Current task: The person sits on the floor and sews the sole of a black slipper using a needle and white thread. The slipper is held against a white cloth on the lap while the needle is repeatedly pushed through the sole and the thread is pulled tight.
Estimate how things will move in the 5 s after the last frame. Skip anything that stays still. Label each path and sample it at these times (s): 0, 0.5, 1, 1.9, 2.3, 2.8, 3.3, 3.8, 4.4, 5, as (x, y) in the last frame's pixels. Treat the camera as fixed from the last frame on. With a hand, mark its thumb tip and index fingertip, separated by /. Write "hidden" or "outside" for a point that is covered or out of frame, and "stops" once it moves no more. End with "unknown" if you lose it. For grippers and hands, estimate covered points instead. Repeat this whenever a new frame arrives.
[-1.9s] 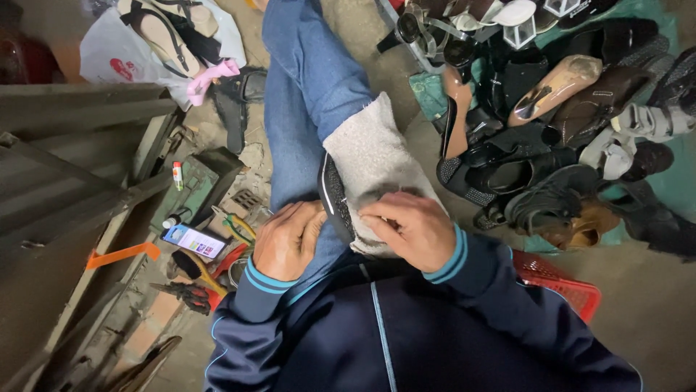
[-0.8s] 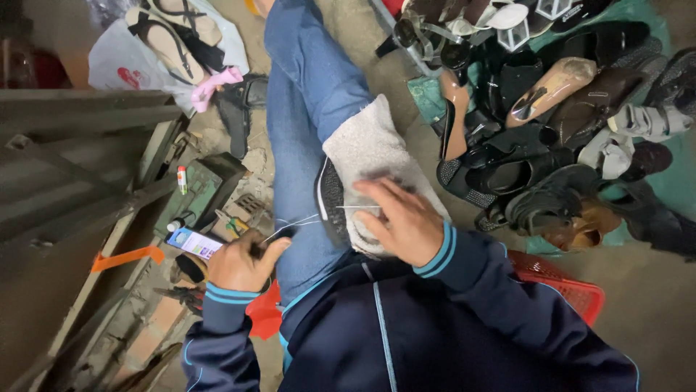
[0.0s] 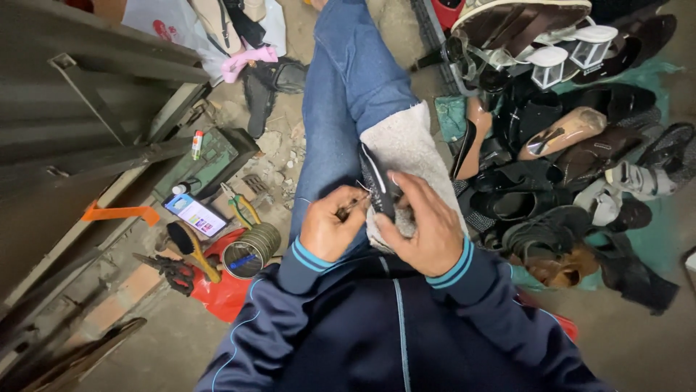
black slipper with stitched sole: (377, 185) (392, 178) (399, 175) (391, 173) (392, 175) (392, 175) (395, 171) (408, 161) (409, 158) (402, 168)
sewing needle (awl with handle): (350, 207) (370, 205) (372, 200) (367, 210) (371, 212) (374, 210) (381, 207) (395, 176) (400, 182) (387, 191)
white thread: (364, 192) (385, 193) (392, 189) (387, 194) (439, 175) (429, 184) (336, 178) stops
left hand: (365, 203)/(369, 196) (373, 206)/(363, 222) (381, 195)/(382, 193) (382, 207)/(387, 202) (385, 206)/(390, 198) (385, 204)/(393, 196) (387, 206)/(397, 194) (383, 193)/(392, 174) (395, 199)/(408, 183) (371, 201)/(389, 193)
right hand: (379, 213)/(392, 173) (406, 204)/(410, 192) (411, 195)/(411, 182) (396, 208)/(411, 194) (466, 169)/(479, 155) (440, 187)/(437, 213) (409, 211)/(428, 208) (440, 184)/(443, 197) (443, 177)/(440, 195) (409, 194)/(422, 192)

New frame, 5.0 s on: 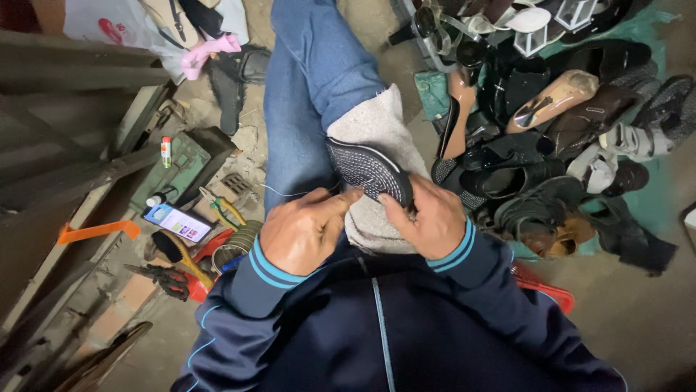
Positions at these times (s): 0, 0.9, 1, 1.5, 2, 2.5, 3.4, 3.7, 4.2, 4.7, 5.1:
black slipper with stitched sole: (369, 171) (350, 190) (347, 189) (351, 188) (351, 188) (346, 183) (347, 178) (344, 181) (342, 177) (362, 168) (370, 164)
sewing needle (awl with handle): (357, 195) (338, 201) (338, 198) (341, 196) (337, 195) (333, 194) (274, 207) (306, 211) (323, 196) (356, 212) (352, 180)
white thread: (283, 194) (371, 198) (375, 199) (380, 190) (377, 191) (359, 183) (317, 191) (317, 190) (325, 188) (296, 194) (358, 174)
left hand: (341, 208)/(360, 197) (337, 206)/(340, 203) (336, 205)/(337, 204) (339, 203)/(340, 205) (338, 202)/(341, 206) (330, 194)/(337, 197) (294, 218)/(261, 222) (316, 213)/(301, 225) (339, 193)/(336, 184) (374, 209)/(367, 219) (352, 177)/(344, 188)
right hand: (382, 195)/(397, 190) (375, 207)/(375, 206) (385, 216)/(383, 215) (394, 185)/(384, 180) (400, 168)/(383, 174) (366, 184)/(353, 174) (367, 204)/(364, 155) (377, 212)/(394, 233) (352, 208)/(364, 160) (389, 184)/(389, 186) (399, 177)/(396, 187)

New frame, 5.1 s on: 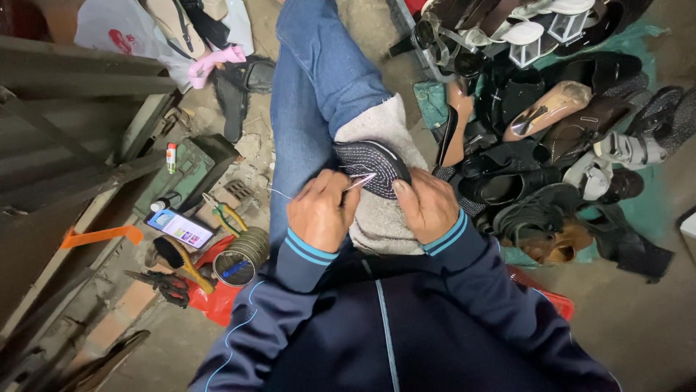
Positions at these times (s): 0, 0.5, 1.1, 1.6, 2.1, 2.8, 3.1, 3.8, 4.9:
black slipper with stitched sole: (372, 168) (371, 169) (366, 174) (365, 178) (362, 181) (373, 172) (383, 163) (387, 152) (381, 152)
sewing needle (awl with handle): (355, 184) (334, 203) (348, 192) (352, 208) (347, 208) (350, 197) (360, 194) (394, 171) (387, 168)
white thread: (361, 177) (357, 186) (359, 189) (417, 167) (393, 179) (318, 185) stops
left hand: (355, 181)/(347, 192) (342, 216)/(340, 214) (355, 199)/(353, 181) (356, 209)/(367, 191) (348, 212)/(358, 185) (345, 210)/(355, 184) (358, 200)/(368, 175) (377, 194)/(395, 170) (375, 189)/(392, 175)
right hand: (400, 181)/(398, 191) (398, 182)/(397, 193) (386, 195)/(397, 196) (454, 149)/(454, 167) (407, 201)/(402, 162) (372, 203)/(391, 200) (386, 187)/(398, 186) (424, 166)/(424, 179) (412, 170)/(412, 169)

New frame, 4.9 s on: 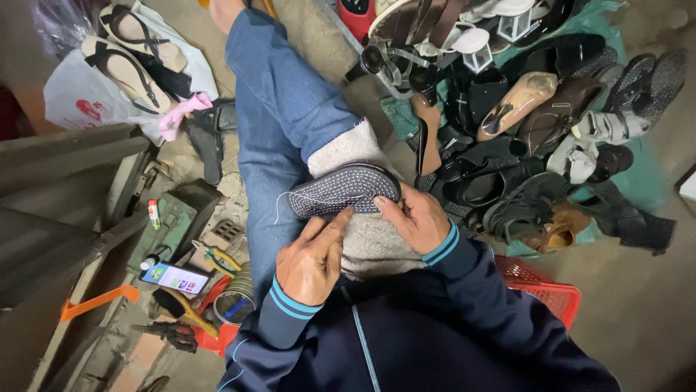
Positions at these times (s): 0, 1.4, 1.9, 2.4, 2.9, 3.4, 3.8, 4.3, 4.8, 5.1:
black slipper with stitched sole: (344, 191) (303, 211) (297, 212) (302, 217) (294, 225) (286, 232) (332, 208) (334, 207) (334, 211) (340, 209)
sewing needle (awl with handle): (349, 209) (291, 221) (291, 223) (292, 224) (283, 237) (269, 247) (317, 235) (318, 230) (319, 226) (323, 229)
white thread: (310, 199) (351, 206) (317, 219) (312, 211) (310, 225) (317, 234) (327, 224) (358, 204) (388, 184) (390, 210)
left hand: (340, 232)/(355, 215) (275, 240)/(291, 219) (289, 227)/(288, 227) (294, 227)/(296, 228) (295, 241)/(287, 232) (286, 245)/(268, 254) (328, 235)/(324, 245) (328, 214)/(326, 212) (326, 230)/(323, 228) (331, 226)/(336, 225)
right hand: (379, 201)/(381, 198) (398, 178)/(407, 178) (325, 226)/(325, 226) (326, 211)/(311, 200) (324, 230)/(300, 201) (319, 256)/(308, 214) (347, 215)/(341, 189) (358, 210)/(360, 208) (433, 153)/(435, 173) (435, 169)/(431, 207)

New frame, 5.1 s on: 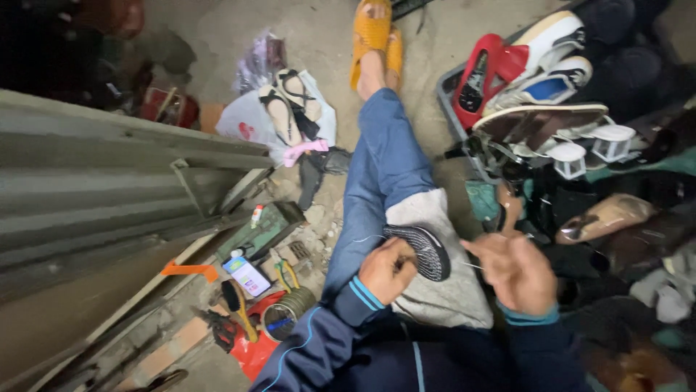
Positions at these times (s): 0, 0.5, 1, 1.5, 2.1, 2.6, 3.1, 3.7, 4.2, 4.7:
black slipper with stitched sole: (421, 250) (425, 243) (430, 241) (490, 232) (516, 248) (489, 222) (477, 268) (419, 241) (406, 231) (428, 245)
sewing needle (awl with handle): (401, 262) (427, 257) (423, 255) (341, 253) (335, 251) (338, 250) (316, 259) (270, 278) (295, 245) (424, 262)
white thread: (468, 262) (377, 246) (377, 246) hidden hidden hidden hidden (364, 248) (404, 236) (404, 236)
left hand: (409, 262)/(413, 263) (425, 262)/(417, 269) (422, 262)/(415, 268) (350, 246)/(351, 266) (342, 243)/(340, 259) (346, 242)/(344, 259) (368, 281)/(369, 229) (302, 265)/(309, 255) (299, 255)/(295, 222) (400, 292)/(413, 264)
right hand: (519, 237)/(508, 269) (457, 261)/(471, 281) (453, 259)/(456, 278) (546, 261)/(520, 293) (588, 280)/(567, 303) (554, 226)/(528, 246) (584, 316)/(527, 333) (450, 249)/(456, 262) (431, 242)/(432, 233) (455, 268)/(455, 273)

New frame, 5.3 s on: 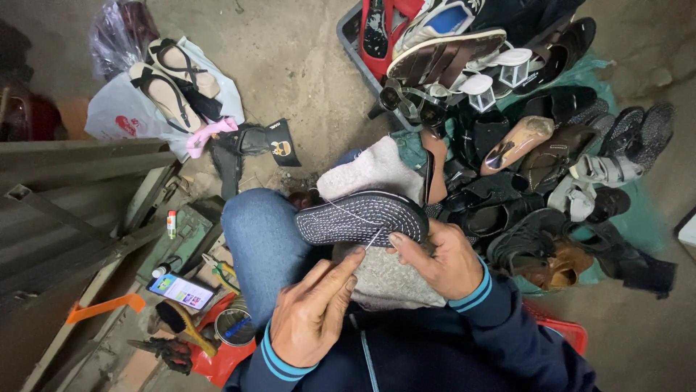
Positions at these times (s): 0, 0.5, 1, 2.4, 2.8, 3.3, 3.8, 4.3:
black slipper with stitched sole: (361, 220) (360, 218) (346, 230) (309, 255) stops
sewing needle (awl with handle): (369, 244) (369, 240) (333, 249) (297, 266) stops
white thread: (348, 212) (348, 212) (348, 212) (333, 258) (338, 259) (326, 252) stops
left hand: (349, 282)/(358, 248) (349, 280)/(358, 245) (307, 284)/(328, 251) (294, 272)/(290, 275) (295, 270)/(292, 275) (296, 270)/(300, 269) stops
right hand: (395, 239)/(397, 248) (393, 239)/(394, 245) (356, 254)/(380, 254) (368, 269)/(358, 268) (365, 269)/(365, 277) (332, 261)/(318, 244) (359, 264)/(345, 219) (339, 264)/(326, 221)

